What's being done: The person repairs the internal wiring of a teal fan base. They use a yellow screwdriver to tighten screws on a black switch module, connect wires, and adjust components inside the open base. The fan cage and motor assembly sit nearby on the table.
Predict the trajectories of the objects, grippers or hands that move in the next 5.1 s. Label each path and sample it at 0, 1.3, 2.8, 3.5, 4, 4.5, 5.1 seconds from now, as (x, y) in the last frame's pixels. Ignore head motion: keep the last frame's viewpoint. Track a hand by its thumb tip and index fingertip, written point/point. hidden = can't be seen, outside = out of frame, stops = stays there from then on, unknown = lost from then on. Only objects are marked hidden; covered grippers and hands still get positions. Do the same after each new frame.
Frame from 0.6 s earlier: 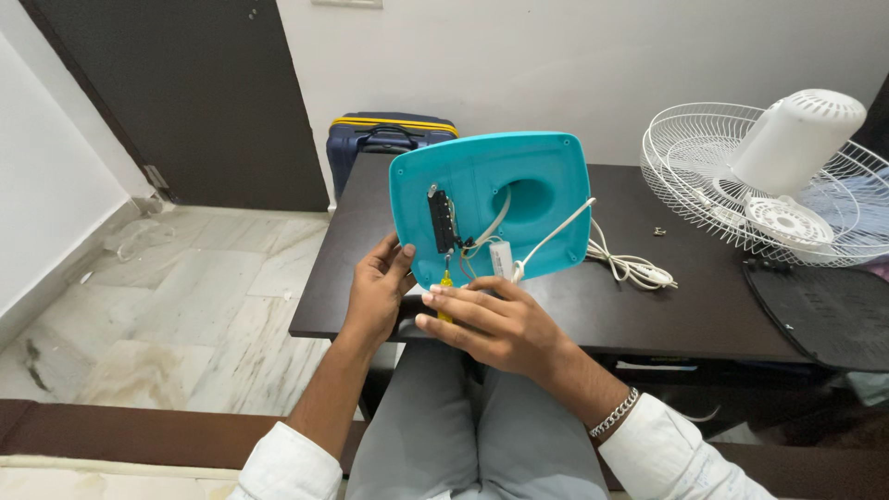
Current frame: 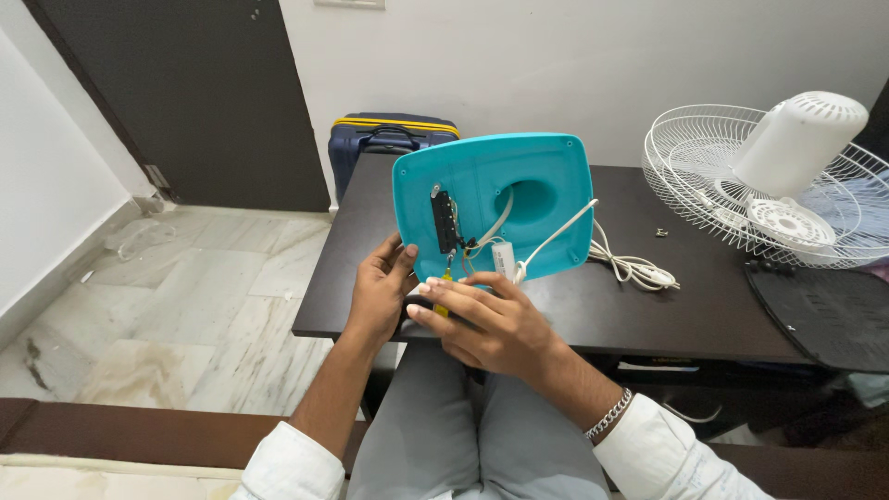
teal fan base: (493, 210) (494, 212) (489, 210) (486, 211) (486, 211) (484, 210) (477, 233)
yellow screwdriver: (444, 289) (461, 280) hidden (454, 288) (447, 294) (462, 287) (549, 276)
right hand: (440, 325)/(415, 313) (453, 296)/(437, 283) (447, 296)/(424, 284) (450, 297)/(419, 291) (441, 310)/(416, 300) (437, 312)/(467, 306) (526, 301)/(547, 280)

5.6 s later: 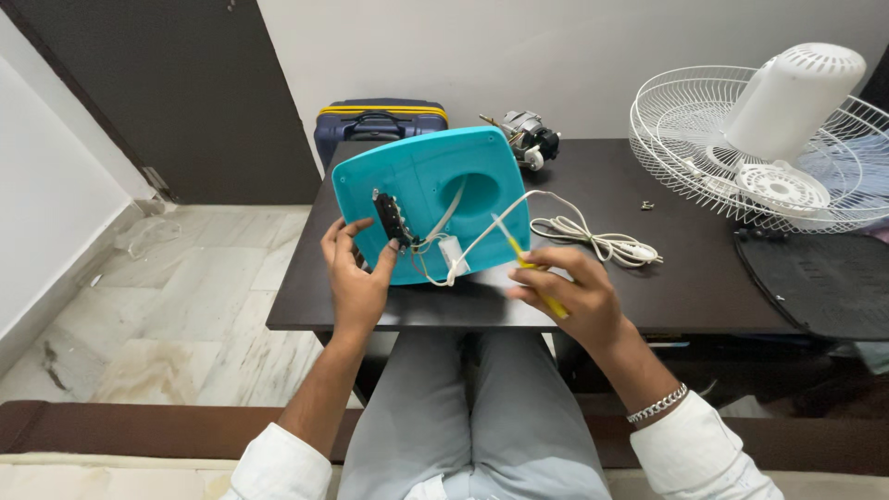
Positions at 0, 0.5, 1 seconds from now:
teal fan base: (431, 206) (432, 208) (451, 203)
yellow screwdriver: (532, 271) (639, 245) (670, 239)
left hand: (394, 246)/(369, 222) (395, 234)/(373, 211) (414, 230)/(388, 210)
right hand: (506, 292)/(517, 274) (617, 232)/(625, 239) (666, 252)/(679, 217)

